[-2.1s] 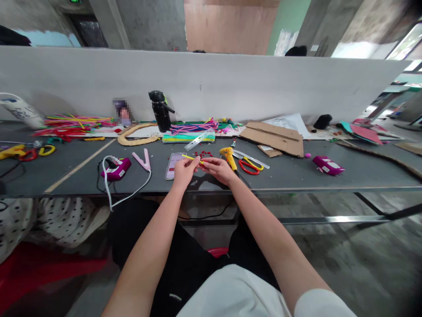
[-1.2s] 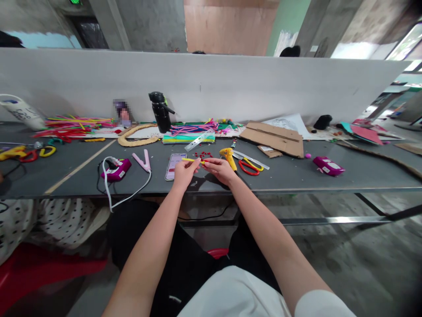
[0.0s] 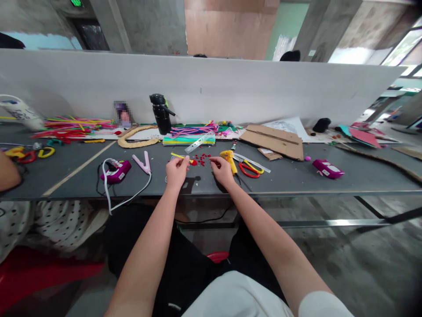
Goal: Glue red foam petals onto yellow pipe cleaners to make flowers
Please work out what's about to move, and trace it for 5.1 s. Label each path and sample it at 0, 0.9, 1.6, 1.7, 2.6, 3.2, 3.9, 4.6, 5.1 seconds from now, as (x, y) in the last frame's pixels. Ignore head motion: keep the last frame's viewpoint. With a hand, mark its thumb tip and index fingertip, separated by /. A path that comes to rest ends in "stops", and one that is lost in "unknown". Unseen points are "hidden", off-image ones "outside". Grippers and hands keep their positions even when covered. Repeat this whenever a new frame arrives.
yellow pipe cleaner with red petals: (184, 158) (188, 161) (194, 162) (194, 162) (199, 163) stops
left hand: (178, 160)/(178, 166) (184, 165)/(184, 169) (190, 167)/(189, 172) (190, 166)/(189, 172) (194, 169)/(192, 176) stops
right hand: (200, 165)/(197, 162) (197, 170)/(195, 170) (226, 167)/(228, 165) (228, 165)/(229, 165) (194, 164)/(194, 167) (193, 165)/(193, 167) (193, 167)/(193, 169) stops

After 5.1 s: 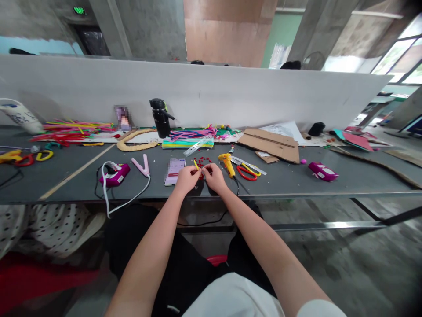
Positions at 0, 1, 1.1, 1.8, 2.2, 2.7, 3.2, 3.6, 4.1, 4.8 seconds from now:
yellow pipe cleaner with red petals: (196, 166) (190, 164) (190, 164) (187, 165) stops
yellow hot glue gun: (226, 161) (226, 160) (226, 160) (217, 170) stops
left hand: (192, 174)/(191, 178) (187, 166)/(186, 169) stops
right hand: (193, 172)/(193, 173) (216, 168)/(221, 166) (214, 169)/(217, 169) (205, 180)/(206, 183) (205, 181)/(207, 184) stops

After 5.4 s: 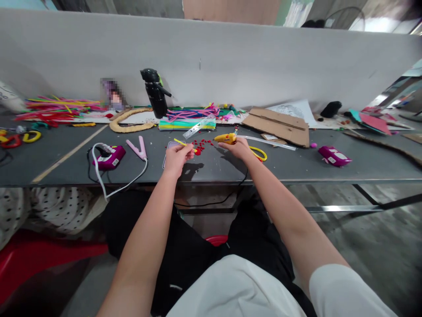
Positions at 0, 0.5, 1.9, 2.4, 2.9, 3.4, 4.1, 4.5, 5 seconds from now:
yellow pipe cleaner with red petals: (186, 145) (188, 147) (196, 149) (195, 150) (193, 148) (192, 147) stops
left hand: (183, 148)/(183, 150) (186, 149)/(186, 151) (192, 157)/(192, 161) (192, 156)/(191, 161) (188, 151)/(187, 160) (188, 151)/(187, 159) (188, 149)/(190, 153) (188, 149)/(188, 157) (187, 148)/(190, 151)
right hand: (209, 148)/(216, 151) (214, 153)/(222, 151) (193, 155)/(193, 158) (192, 154)/(193, 158) (195, 154)/(196, 157) (194, 156)/(195, 158) (194, 156)/(195, 158) (193, 157)/(194, 160) (195, 152)/(197, 159)

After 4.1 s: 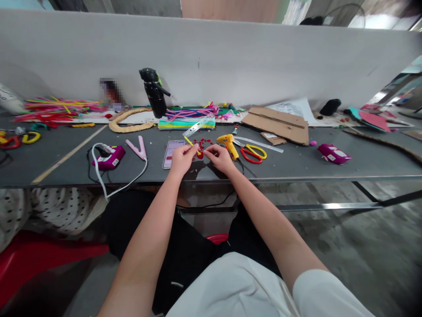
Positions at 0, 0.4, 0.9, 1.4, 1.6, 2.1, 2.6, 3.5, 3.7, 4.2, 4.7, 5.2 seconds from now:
yellow pipe cleaner with red petals: (192, 145) (192, 145) (190, 143) (192, 144) (192, 144) (195, 142) (196, 142) (199, 142) (199, 143) (194, 140) (184, 135) (184, 136)
left hand: (188, 148)/(190, 152) (188, 148)/(188, 156) (187, 146)/(190, 150) (189, 147)/(191, 150) (188, 146)/(191, 150) (189, 148)/(189, 148) (195, 157)/(193, 152) (194, 158)/(193, 152) (195, 158)/(193, 152) (190, 156)/(187, 150) (180, 150)/(178, 144) (181, 150)/(179, 146)
right hand: (193, 154)/(195, 156) (193, 156)/(194, 158) (195, 151)/(196, 158) (193, 152)/(193, 158) (194, 152)/(193, 157) (194, 155)/(192, 154) (195, 154)/(193, 153) (195, 155)/(195, 154) (195, 155)/(195, 155) (202, 151)/(198, 148) (196, 151)/(191, 151) (190, 150)/(188, 150)

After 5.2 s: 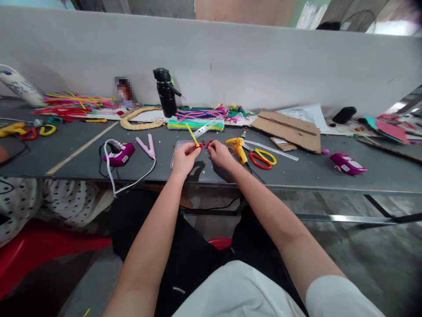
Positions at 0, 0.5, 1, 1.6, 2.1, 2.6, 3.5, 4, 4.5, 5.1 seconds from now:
yellow pipe cleaner with red petals: (194, 137) (198, 141) (199, 141) (201, 142) (201, 142) (201, 143) (204, 144) (202, 142) (208, 143) (207, 142)
left hand: (191, 151)/(188, 147) (196, 154)/(193, 151) (197, 154)/(194, 152) (199, 157)/(196, 153) (198, 155)/(195, 152) (199, 157)/(195, 153) (201, 158)/(197, 154) (201, 156)/(198, 152) stops
right hand: (199, 151)/(197, 152) (199, 157)/(199, 156) (201, 155)/(199, 156) (202, 155)/(202, 157) stops

